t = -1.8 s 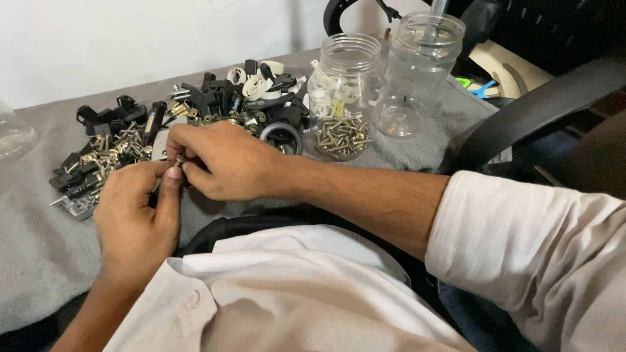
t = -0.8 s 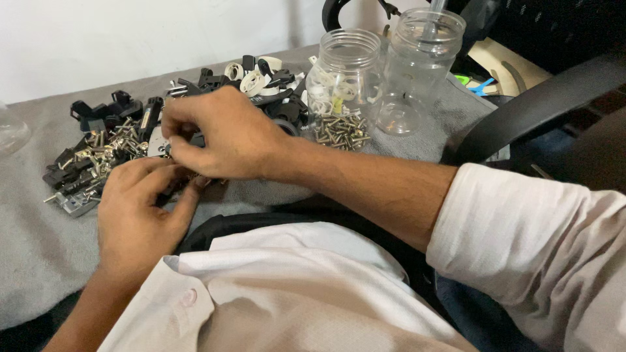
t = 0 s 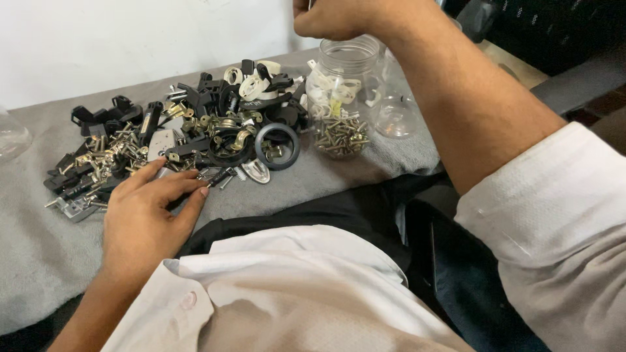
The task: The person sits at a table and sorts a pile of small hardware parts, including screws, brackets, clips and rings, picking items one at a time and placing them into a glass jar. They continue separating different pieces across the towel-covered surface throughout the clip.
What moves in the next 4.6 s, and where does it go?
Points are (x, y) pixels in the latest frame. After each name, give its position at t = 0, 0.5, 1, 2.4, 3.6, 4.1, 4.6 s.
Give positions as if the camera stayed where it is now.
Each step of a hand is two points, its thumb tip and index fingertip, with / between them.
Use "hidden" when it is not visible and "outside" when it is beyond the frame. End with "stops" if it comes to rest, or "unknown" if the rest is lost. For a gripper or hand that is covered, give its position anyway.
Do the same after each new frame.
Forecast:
left hand: (202, 192)/(197, 182) (201, 193)/(197, 183) (201, 194)/(196, 185) (185, 183)/(180, 176) (180, 186)/(170, 177) (178, 188)/(175, 177) (207, 200)/(205, 189)
right hand: (306, 21)/(306, 21) (331, 51)/(335, 46) (319, 67)/(341, 61) (223, 179)/(217, 177) (216, 161)/(184, 126) (214, 175)/(185, 143) (211, 167)/(192, 152)

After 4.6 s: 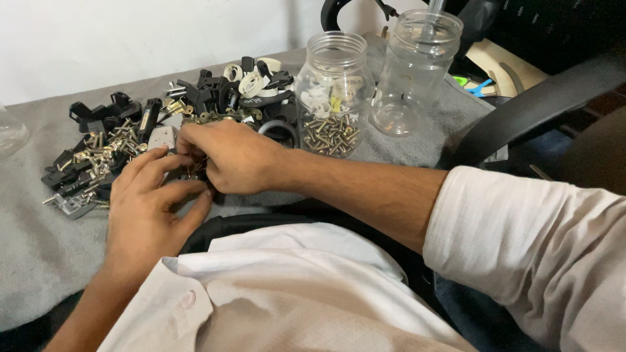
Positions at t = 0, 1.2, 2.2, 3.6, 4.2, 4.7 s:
small silver screw: hidden hidden (176, 173) (177, 151) hidden hidden
left hand: (205, 200)/(202, 188) (204, 193)/(187, 185) (181, 183)/(162, 181) (165, 172)/(174, 174) (190, 186)/(187, 180) (180, 188)/(182, 177)
right hand: (208, 167)/(189, 151) (198, 170)/(191, 156) (184, 174)/(171, 167) (182, 154)/(182, 144) (298, 29)/(299, 28) (286, 47)/(280, 42)

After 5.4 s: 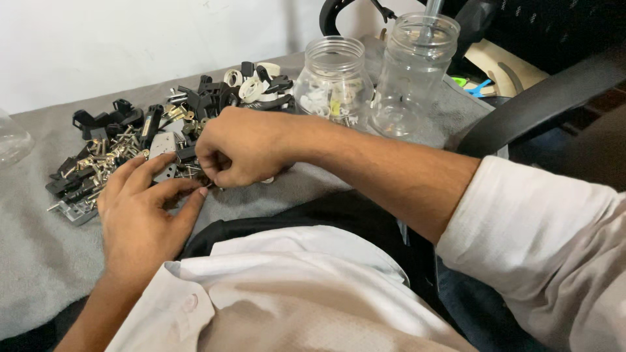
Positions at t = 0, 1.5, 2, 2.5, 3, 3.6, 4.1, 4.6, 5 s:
small silver screw: hidden hidden hidden hidden hidden (173, 178) (176, 174) (173, 176) (174, 124)
left hand: (202, 195)/(195, 186) (190, 188)/(191, 156) (188, 193)/(186, 161) (182, 193)/(181, 174) (185, 190)/(181, 178) (169, 183)/(160, 167) (177, 183)/(159, 163) (176, 181)/(159, 164) (191, 188)/(183, 177)
right hand: (225, 181)/(225, 179) (231, 179)/(225, 174) (225, 184)/(222, 179) (227, 188)/(221, 182) (216, 188)/(213, 180) (196, 186)/(184, 170) (182, 189)/(178, 169) (186, 179)/(180, 163) (189, 127)/(186, 115)

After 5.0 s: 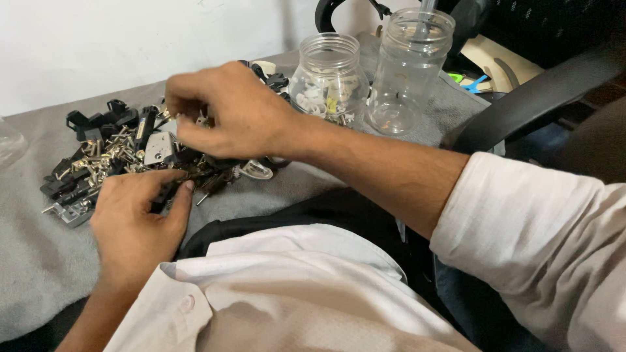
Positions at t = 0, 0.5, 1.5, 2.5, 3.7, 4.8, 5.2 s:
small silver screw: (168, 121) (279, 29) hidden hidden hidden hidden hidden
brassy metal screw: hidden hidden hidden hidden (172, 155) (293, 75) (332, 49)
left hand: (188, 186)/(180, 175) (181, 189)/(184, 178) (201, 193)/(187, 173) (182, 183)/(182, 169) (167, 169)/(157, 159) (190, 180)/(185, 176) (180, 181)/(180, 175)
right hand: (184, 125)/(181, 112) (284, 19)/(287, 17) (225, 157)/(218, 157) (210, 189)/(193, 172) (181, 156)/(181, 140) (262, 8)/(287, 16) (309, 48)/(314, 55)

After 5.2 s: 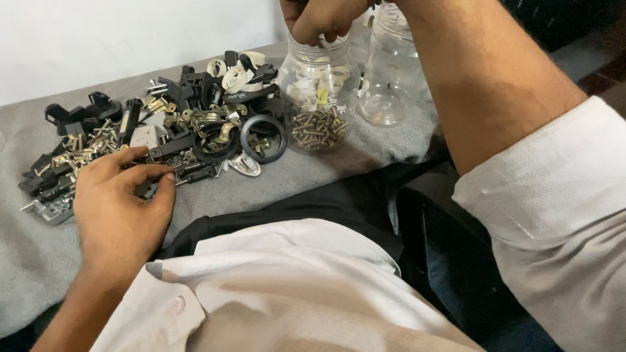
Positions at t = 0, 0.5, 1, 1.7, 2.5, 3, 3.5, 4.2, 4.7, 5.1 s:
left hand: (167, 179)/(166, 173) (159, 176)/(159, 169) (167, 178)/(164, 165) (181, 173)/(177, 159) (166, 151)/(158, 148) (176, 158)/(161, 152) (169, 158)/(155, 156) (172, 159)/(162, 157) (172, 160)/(164, 155) (140, 153)/(130, 156)
right hand: (298, 41)/(303, 48) (225, 76)/(226, 73) (204, 179)/(186, 170) (211, 178)/(201, 165) (191, 171)/(187, 145) (185, 151)/(175, 140) (174, 152)/(165, 133) (200, 34)/(207, 30) (283, 28)/(288, 17) (226, 112)/(229, 103)

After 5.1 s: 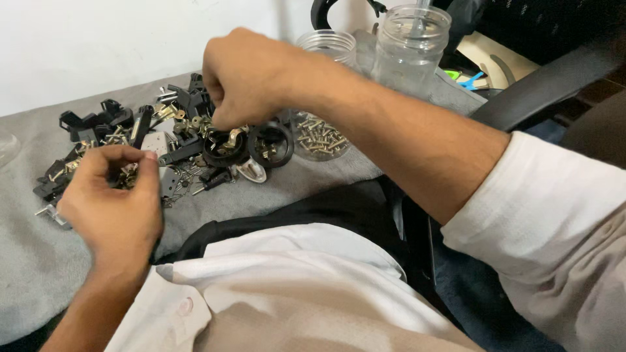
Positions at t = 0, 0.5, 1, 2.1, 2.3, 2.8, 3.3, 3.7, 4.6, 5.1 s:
long silver screw: hidden hidden hidden (167, 144) (169, 146) (195, 161) hidden hidden hidden hidden
left hand: (147, 157)/(138, 159) (91, 157)/(79, 138) (80, 166)/(95, 142) (157, 154)/(150, 139) (160, 164)/(159, 145) (134, 169)/(134, 158) (190, 194)/(182, 182) (179, 187)/(173, 178) (187, 187)/(181, 177) (187, 186)/(179, 177)
right hand: (232, 117)/(235, 107) (200, 192)/(191, 183) (196, 197)/(188, 185) (204, 172)/(200, 164) (207, 166)/(207, 158) (203, 169)/(199, 150) (205, 185)/(189, 163) (201, 184)/(192, 161) (201, 181)/(205, 171) (203, 182)/(205, 169)

